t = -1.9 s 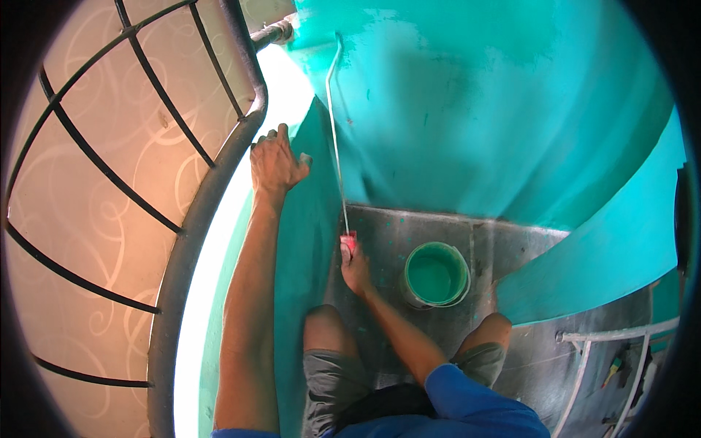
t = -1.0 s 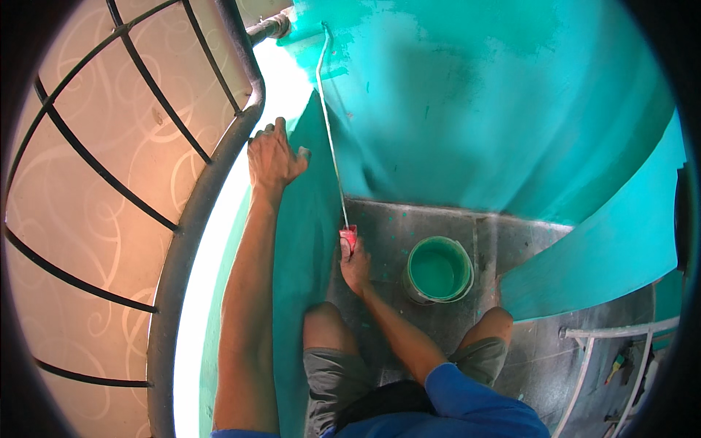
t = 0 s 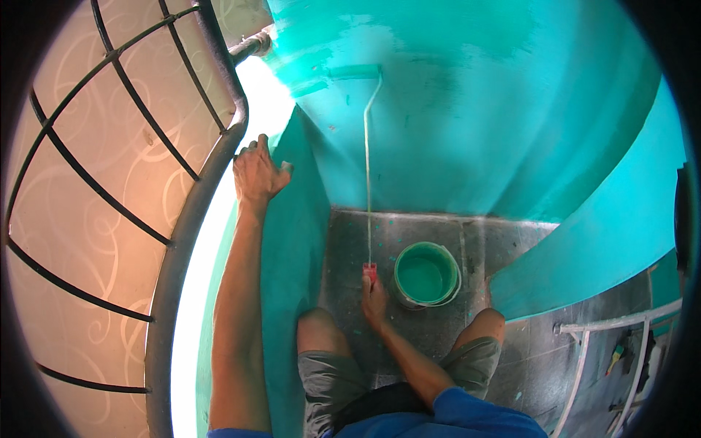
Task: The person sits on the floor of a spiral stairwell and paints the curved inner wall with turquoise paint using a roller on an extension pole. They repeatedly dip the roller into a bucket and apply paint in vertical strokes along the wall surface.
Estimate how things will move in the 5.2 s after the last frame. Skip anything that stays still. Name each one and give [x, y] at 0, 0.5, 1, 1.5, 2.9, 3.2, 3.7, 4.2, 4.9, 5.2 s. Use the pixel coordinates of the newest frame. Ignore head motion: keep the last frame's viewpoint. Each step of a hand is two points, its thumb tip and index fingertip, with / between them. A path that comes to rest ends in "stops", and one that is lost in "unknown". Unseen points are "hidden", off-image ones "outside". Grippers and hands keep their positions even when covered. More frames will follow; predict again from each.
long paint roller with red handle: [368, 181] [363, 181] [351, 182] [334, 156] [355, 200] [373, 178] [366, 174] [385, 209] [409, 169] [406, 164]
right hand: [366, 276]/[366, 271] [361, 274]/[364, 269] [351, 272]/[352, 266] [339, 251]/[341, 243] [357, 295]/[362, 293] [369, 274]/[368, 272] [365, 269]/[367, 264] [390, 306]/[391, 304] [402, 270]/[405, 268] [404, 266]/[403, 262]

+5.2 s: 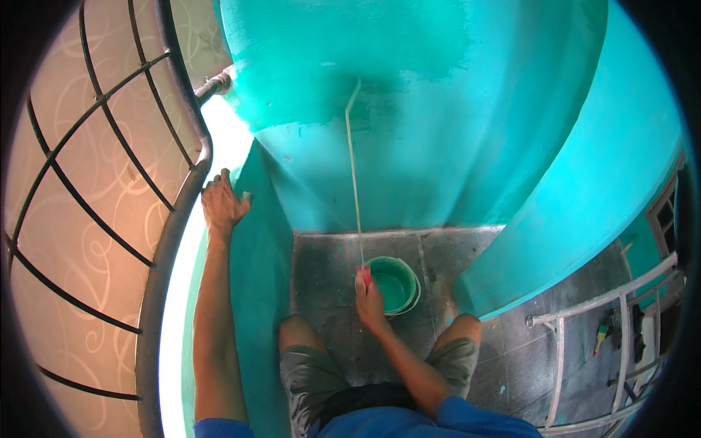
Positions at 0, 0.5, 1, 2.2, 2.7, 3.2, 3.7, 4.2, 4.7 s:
long paint roller with red handle: [355, 186] [360, 233] [382, 190] [357, 199] [339, 180] [317, 134] [300, 131] [282, 112] [285, 152]
right hand: [361, 279]/[360, 276] [369, 319]/[369, 316] [386, 284]/[387, 281] [364, 290]/[365, 288] [346, 275]/[351, 269] [326, 241]/[330, 237] [313, 236]/[319, 234] [292, 214]/[304, 215] [294, 245]/[302, 243]

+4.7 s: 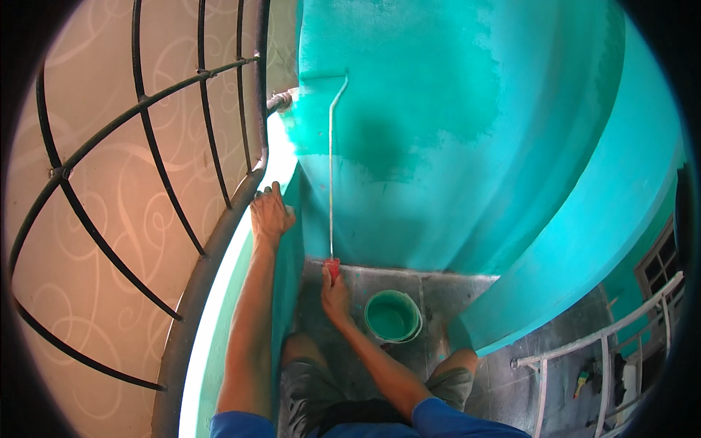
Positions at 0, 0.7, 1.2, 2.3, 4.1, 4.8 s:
long paint roller with red handle: [331, 181] [324, 184] [322, 115] [350, 69] [367, 257] [436, 244]
left hand: [284, 208]/[275, 193] [287, 206]/[275, 194] [286, 204]/[278, 194] [284, 204]/[277, 192] [301, 210]/[296, 194] [352, 348]/[347, 335]
right hand: [325, 265]/[329, 265] [317, 276]/[324, 280] [312, 212]/[318, 224] [342, 134]/[344, 156] [376, 347]/[377, 347] [431, 322]/[428, 322]

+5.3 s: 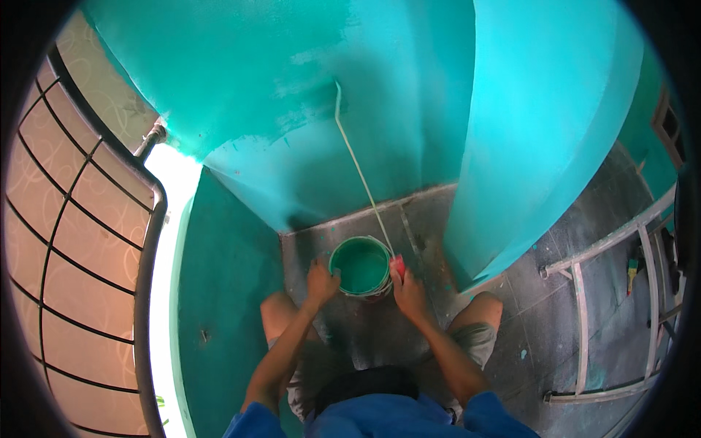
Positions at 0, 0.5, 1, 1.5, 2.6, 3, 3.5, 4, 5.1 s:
long paint roller with red handle: [364, 183] [378, 235] [387, 260] [369, 242] [355, 227] [358, 224] [359, 220] [445, 259] [398, 269]
left hand: [334, 267]/[324, 252] [383, 250]/[389, 249] [386, 252]/[393, 254] [368, 235]/[374, 237] [360, 220]/[364, 221] [362, 216]/[365, 219] [362, 212]/[365, 213] [438, 260]/[449, 264] [392, 268]/[396, 270]
right hand: [393, 272]/[404, 272] [396, 313]/[404, 315] [418, 330]/[420, 300] [374, 277]/[376, 261] [364, 255]/[372, 246] [369, 245]/[373, 236] [375, 242]/[380, 235] [640, 339]/[643, 302] [449, 278]/[468, 258]

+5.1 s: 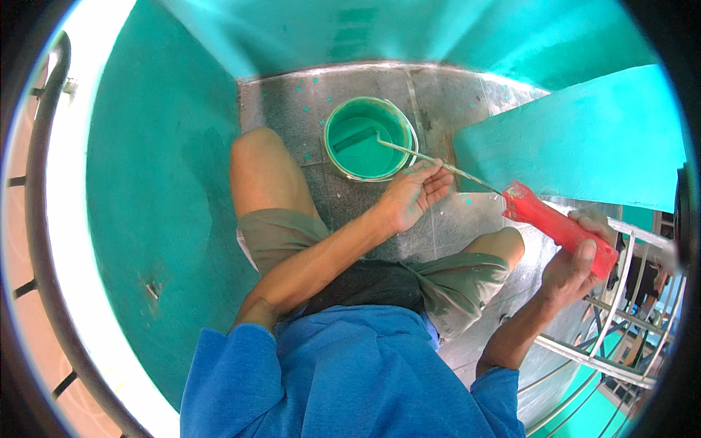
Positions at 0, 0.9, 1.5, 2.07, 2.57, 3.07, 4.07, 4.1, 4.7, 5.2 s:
long paint roller with red handle: [471, 177] [497, 210] [508, 212] [500, 228] [533, 200] [450, 82] [412, 98] [413, 97] [438, 89] hidden
left hand: [436, 161]/[439, 164] [450, 177]/[453, 180] [467, 181]/[471, 186] [459, 196]/[462, 200] [487, 147]/[488, 154] [418, 57]/[419, 63] [395, 82]/[397, 88] [395, 82]/[397, 88] [410, 65]/[411, 70] outside
right hand: [586, 251]/[587, 222] [597, 335]/[611, 285] [608, 349]/[621, 299] [594, 374]/[613, 322] [586, 399]/[621, 345] [522, 173]/[552, 157] [455, 149]/[472, 138] [455, 148]/[471, 138] [493, 163]/[521, 152] unknown

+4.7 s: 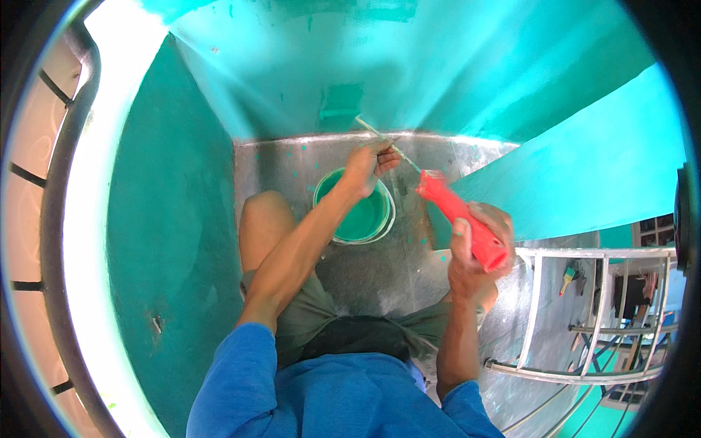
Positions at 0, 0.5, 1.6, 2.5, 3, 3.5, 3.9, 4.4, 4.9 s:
long paint roller with red handle: [411, 162] [560, 133] [390, 170] [416, 165] [407, 172] [456, 165] [433, 165] [467, 160] [556, 152]
left hand: [388, 139]/[389, 144] [490, 61]/[497, 70] [376, 156]/[379, 160] [394, 147]/[395, 150] [393, 159]/[394, 161] [424, 137]/[425, 140] [406, 145]/[408, 148] [431, 126]/[432, 130] [493, 90]/[493, 93]
right hand: [453, 218]/[474, 207] [642, 366]/[656, 313] [424, 207]/[435, 199] [456, 217]/[469, 209] [440, 211]/[450, 204] [511, 226]/[520, 220] [474, 208]/[487, 203] [520, 223]/[535, 218] [631, 270]/[638, 256]

